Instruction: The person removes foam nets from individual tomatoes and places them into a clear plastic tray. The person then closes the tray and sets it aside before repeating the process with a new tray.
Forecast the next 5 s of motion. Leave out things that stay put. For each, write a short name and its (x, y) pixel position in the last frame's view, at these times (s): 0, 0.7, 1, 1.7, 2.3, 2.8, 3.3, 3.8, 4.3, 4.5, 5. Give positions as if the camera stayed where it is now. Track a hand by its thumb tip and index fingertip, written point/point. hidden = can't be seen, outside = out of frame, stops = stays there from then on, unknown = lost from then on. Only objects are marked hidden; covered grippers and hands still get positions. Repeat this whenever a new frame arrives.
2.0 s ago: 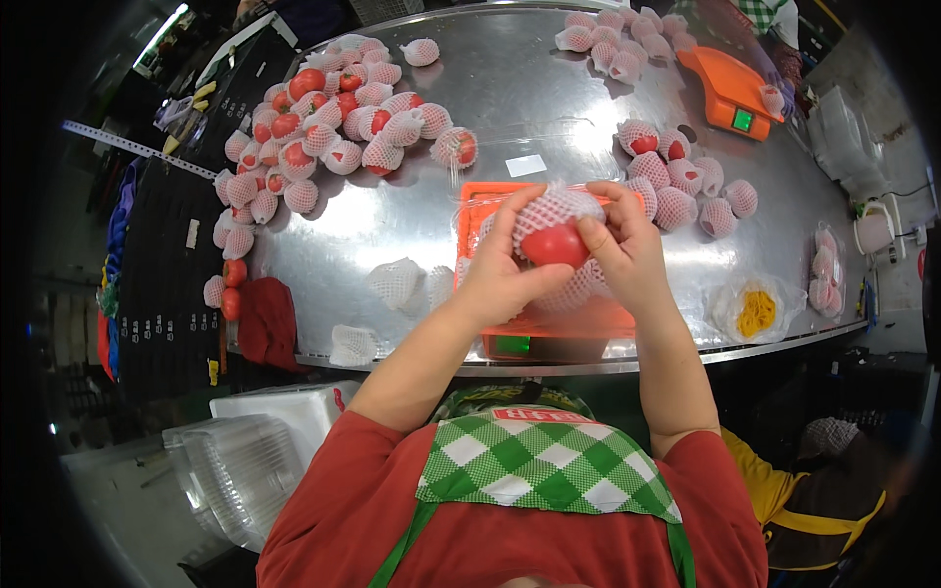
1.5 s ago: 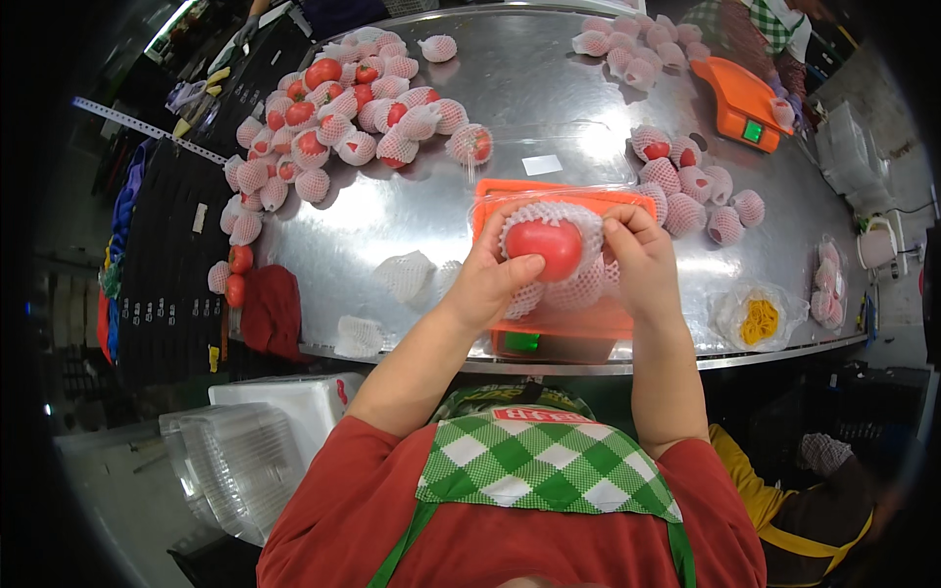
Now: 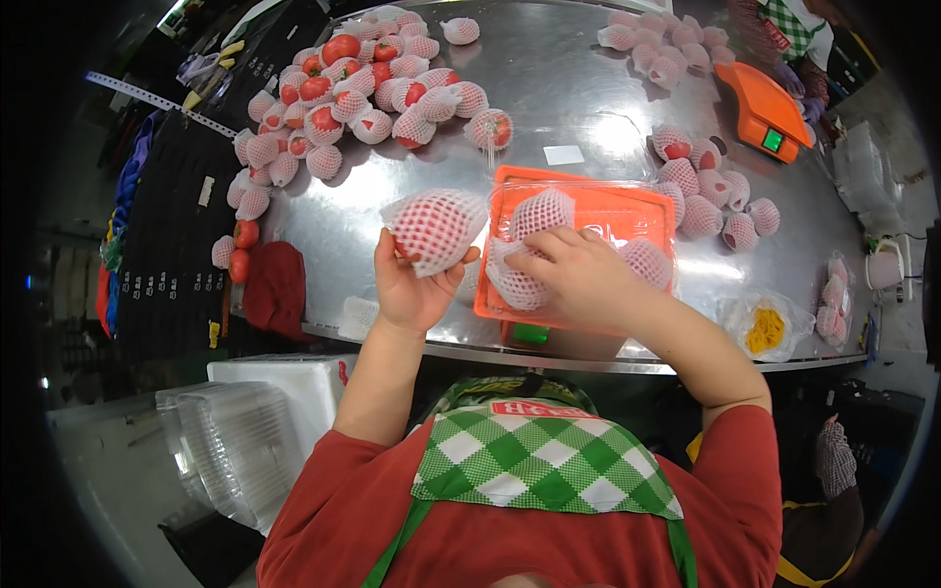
large tomato in white foam net: (434, 229) (529, 269) (535, 268) hidden hidden hidden hidden (541, 280) stops
red tomato in white foam net: (519, 275) (641, 197) (652, 230) (586, 236) (577, 240) (574, 246) (567, 250) (541, 205) (564, 223) (592, 216) (577, 223)
left hand: (377, 229)/(438, 207) (521, 309)/(512, 241) (537, 309)/(533, 229) (596, 285)/(564, 194) (575, 281)/(557, 188) (577, 288)/(559, 196) (570, 284)/(556, 188) (547, 225)/(520, 167) (533, 205)/(541, 173) (532, 208)/(535, 191) (586, 233)/(574, 175)
right hand: (548, 290)/(517, 258) (619, 238)/(651, 167) (646, 262)/(660, 203) (612, 248)/(623, 240) (619, 249)/(624, 233) (605, 219)/(606, 215) (594, 234)/(590, 219) (569, 267)/(578, 255) (552, 272)/(591, 190) (596, 248)/(616, 185) (571, 256)/(602, 176)

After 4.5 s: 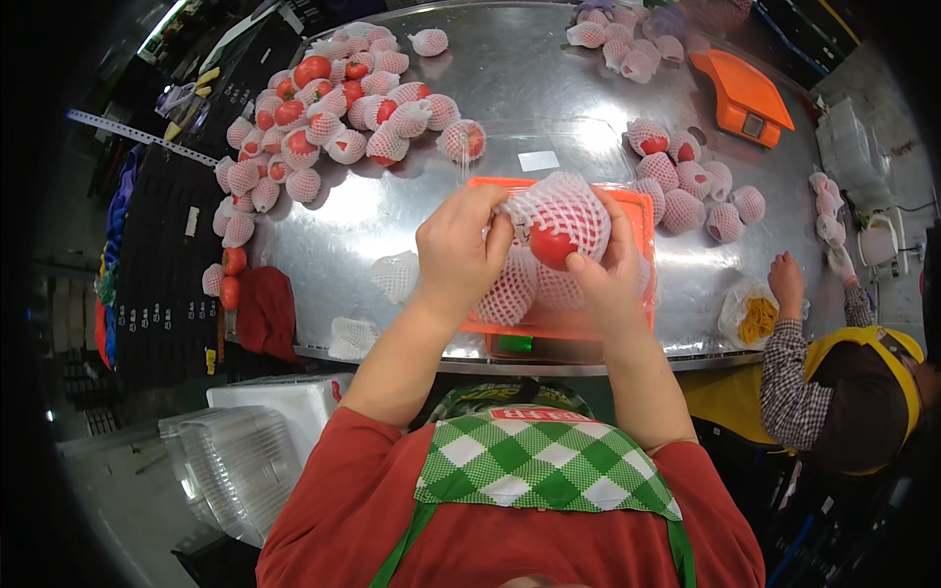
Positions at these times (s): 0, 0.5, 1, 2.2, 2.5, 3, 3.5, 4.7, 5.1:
red tomato in white foam net: (563, 222) (548, 230) (590, 216) stops
left hand: (502, 219)/(503, 202) (554, 242)/(542, 182) (499, 316)/(501, 256) (500, 309)/(508, 284) (430, 256)/(425, 230) (332, 276)/(332, 266) (427, 300)/(451, 294) (469, 284)/(470, 303) (423, 254)/(426, 269)
right hand: (568, 255)/(586, 187) (544, 265)/(567, 182) (595, 245)/(608, 193) (597, 189)/(594, 157) (667, 153)/(664, 150) (663, 157)/(655, 162) (669, 235)/(647, 230) (669, 282)/(657, 293) (724, 314)/(731, 315)

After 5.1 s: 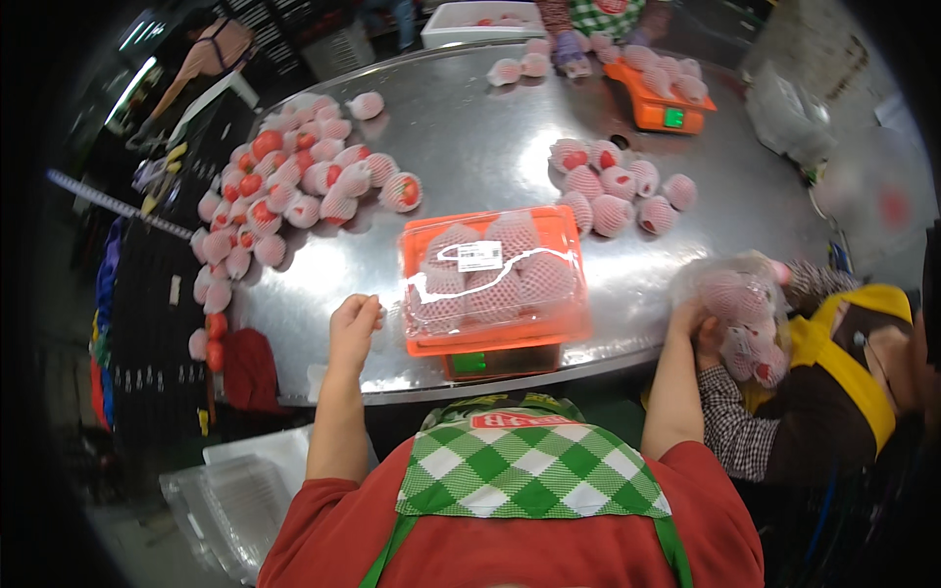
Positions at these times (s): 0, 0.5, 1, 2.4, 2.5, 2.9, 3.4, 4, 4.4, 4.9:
large tomato in white foam net: (435, 300) (435, 300) (435, 300) (435, 300) (435, 300) (435, 300) (434, 301) (433, 303) (432, 304) (475, 368)
red tomato in white foam net: (512, 235) (512, 235) (512, 235) (512, 235) (512, 235) (512, 235) (513, 230) (514, 224) (499, 231) (498, 257)
clear plastic clamshell tray: (493, 275) (493, 275) (504, 275) (505, 275) (505, 275) (505, 275) (497, 273) (497, 249) (488, 264) (498, 302)
thin yellow rubber band: hidden hidden hidden (601, 330) (602, 345) (672, 317) hidden hidden hidden hidden
left hand: (380, 294)/(385, 307) (389, 298)/(390, 303) (423, 276)/(423, 281) (584, 326)/(583, 325) (576, 333)/(576, 340) (612, 352)/(620, 343) (543, 279)/(553, 244) (590, 281)/(587, 267) (505, 158)/(511, 157) (453, 262)/(485, 252)
right hand: (688, 306)/(695, 306) (700, 297)/(694, 299) (698, 301)/(701, 299) (627, 326)/(614, 342) (673, 351)/(663, 362) (674, 297)/(672, 267) (563, 296)/(568, 284) (556, 273)/(565, 260) (539, 285)/(558, 243) (590, 263)/(583, 243)

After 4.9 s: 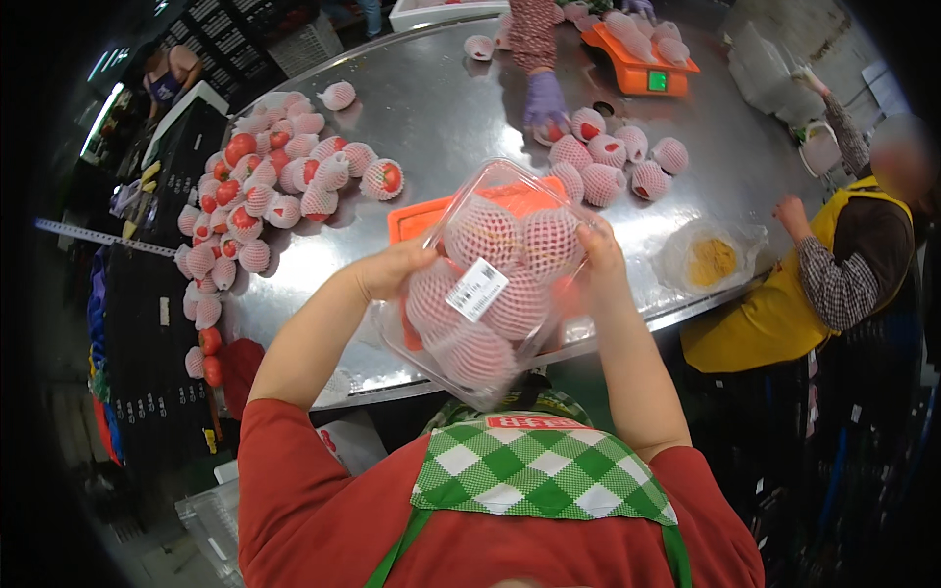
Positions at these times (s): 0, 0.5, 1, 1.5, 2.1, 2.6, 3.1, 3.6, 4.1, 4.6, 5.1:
large tomato in white foam net: (473, 357) (615, 439) (748, 487) (791, 469) hidden hidden hidden hidden hidden hidden hidden
red tomato in white foam net: (484, 235) (639, 329) (795, 434) (818, 446) hidden hidden hidden hidden hidden hidden hidden
clear plastic clamshell tray: (490, 284) (638, 370) (773, 449) (803, 463) (797, 421) (779, 415) (779, 398) hidden hidden hidden hidden
left hand: (437, 247)/(469, 232) (575, 333)/(603, 327) (772, 431)/(765, 410) (718, 379)/(714, 365) (631, 359)/(620, 358) (667, 379)/(658, 377) (623, 405)/(612, 404) (480, 467)/(462, 460) (262, 563)/(255, 561) (241, 563)/(243, 565) (251, 559)/(256, 557)
right hand: (583, 231)/(572, 212) (670, 384)/(677, 383) (759, 471)/(752, 446) (798, 485)/(798, 470) (805, 426)/(795, 424) (786, 408)/(786, 408) (788, 380)/(785, 383) (673, 402)/(669, 396) (558, 410)/(546, 398) (516, 398)/(500, 388) (503, 344)/(488, 335)

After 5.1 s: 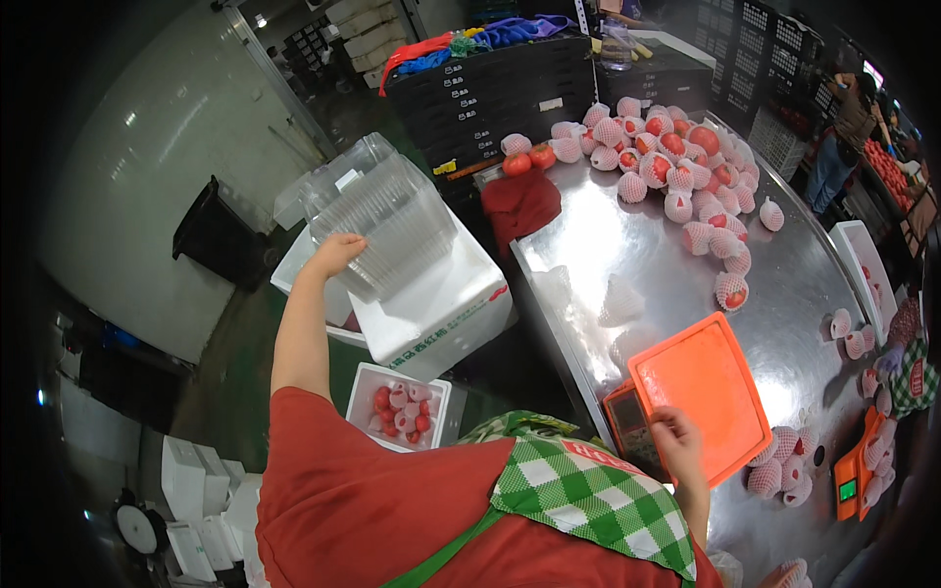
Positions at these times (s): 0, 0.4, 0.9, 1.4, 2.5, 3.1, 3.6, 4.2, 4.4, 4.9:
clear plastic clamshell tray: (376, 215) (326, 146) (699, 402) (699, 404) (724, 390) (713, 395) (750, 381) stops
netted tomato with green stem: (731, 291) (731, 291) (731, 291) (731, 291) (733, 241) (685, 307) (739, 356) (736, 377) (734, 377) (756, 362)
white foam net sleeve: hidden hidden (728, 282) (728, 282) (726, 231) (692, 316) (733, 345) (742, 358) (729, 350) (761, 357)
left hand: (365, 241)/(366, 245) (309, 178)/(305, 181) (644, 429)/(646, 425) (688, 337)/(701, 320) (714, 266)/(725, 213) (670, 331)/(678, 281) (699, 382)/(743, 320) (724, 344)/(724, 337) (719, 324)/(714, 328) (723, 379)/(742, 339)
right hand: (662, 426)/(663, 412) (759, 419)/(778, 413) (781, 475)/(782, 460) (736, 474)/(751, 467) (749, 529)/(752, 514) (715, 475)/(734, 466) (727, 415)/(756, 396) (721, 386)/(741, 372) (732, 396)/(735, 372) (723, 385)/(773, 371)

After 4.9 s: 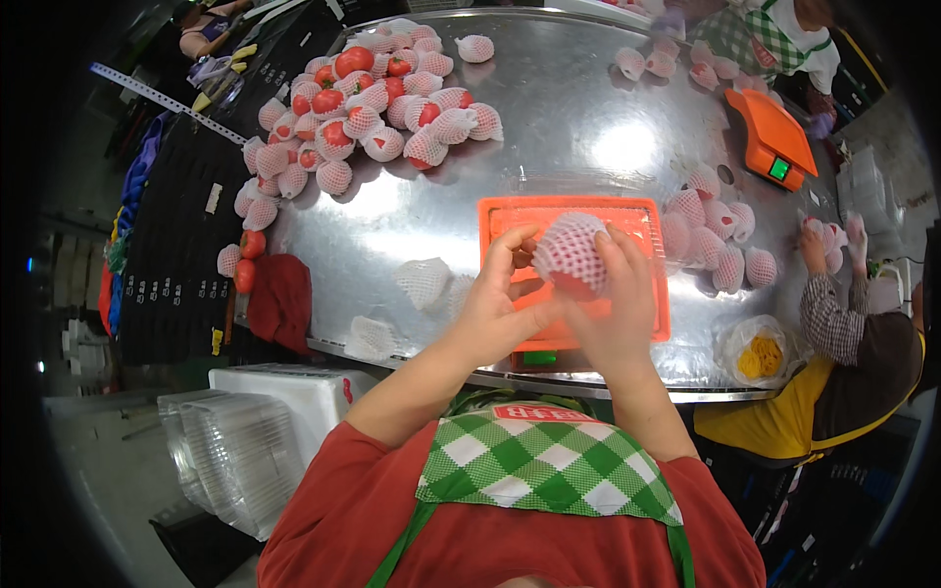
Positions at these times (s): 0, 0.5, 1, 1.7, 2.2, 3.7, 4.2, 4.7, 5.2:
clear plastic clamshell tray: (588, 260) (588, 260) (588, 260) (588, 260) (571, 277) (580, 271) (583, 278) (583, 273) (600, 289)
netted tomato with green stem: (573, 256) (541, 303) (487, 278) (566, 235) (574, 302) (621, 296) (621, 301) (625, 305) (640, 315)
white foam net sleeve: (573, 247) (575, 268) (554, 281) (575, 234) (580, 302) (621, 296) (621, 301) (625, 304) (639, 314)
left hand: (558, 298)/(539, 236) (527, 332)/(535, 260) (441, 257)/(512, 254) (571, 259)/(545, 207) (559, 323)/(561, 267) (407, 174)/(387, 156) (321, 149)/(318, 148) (355, 171)/(335, 161) (480, 173)/(468, 144)
right hand: (568, 288)/(603, 235) (613, 260)/(606, 257) (599, 260)/(604, 258) (573, 288)/(582, 272) (564, 359)/(566, 353) (623, 313)/(650, 274) (633, 321)/(653, 294) (641, 315)/(659, 292) (658, 313)/(667, 302)

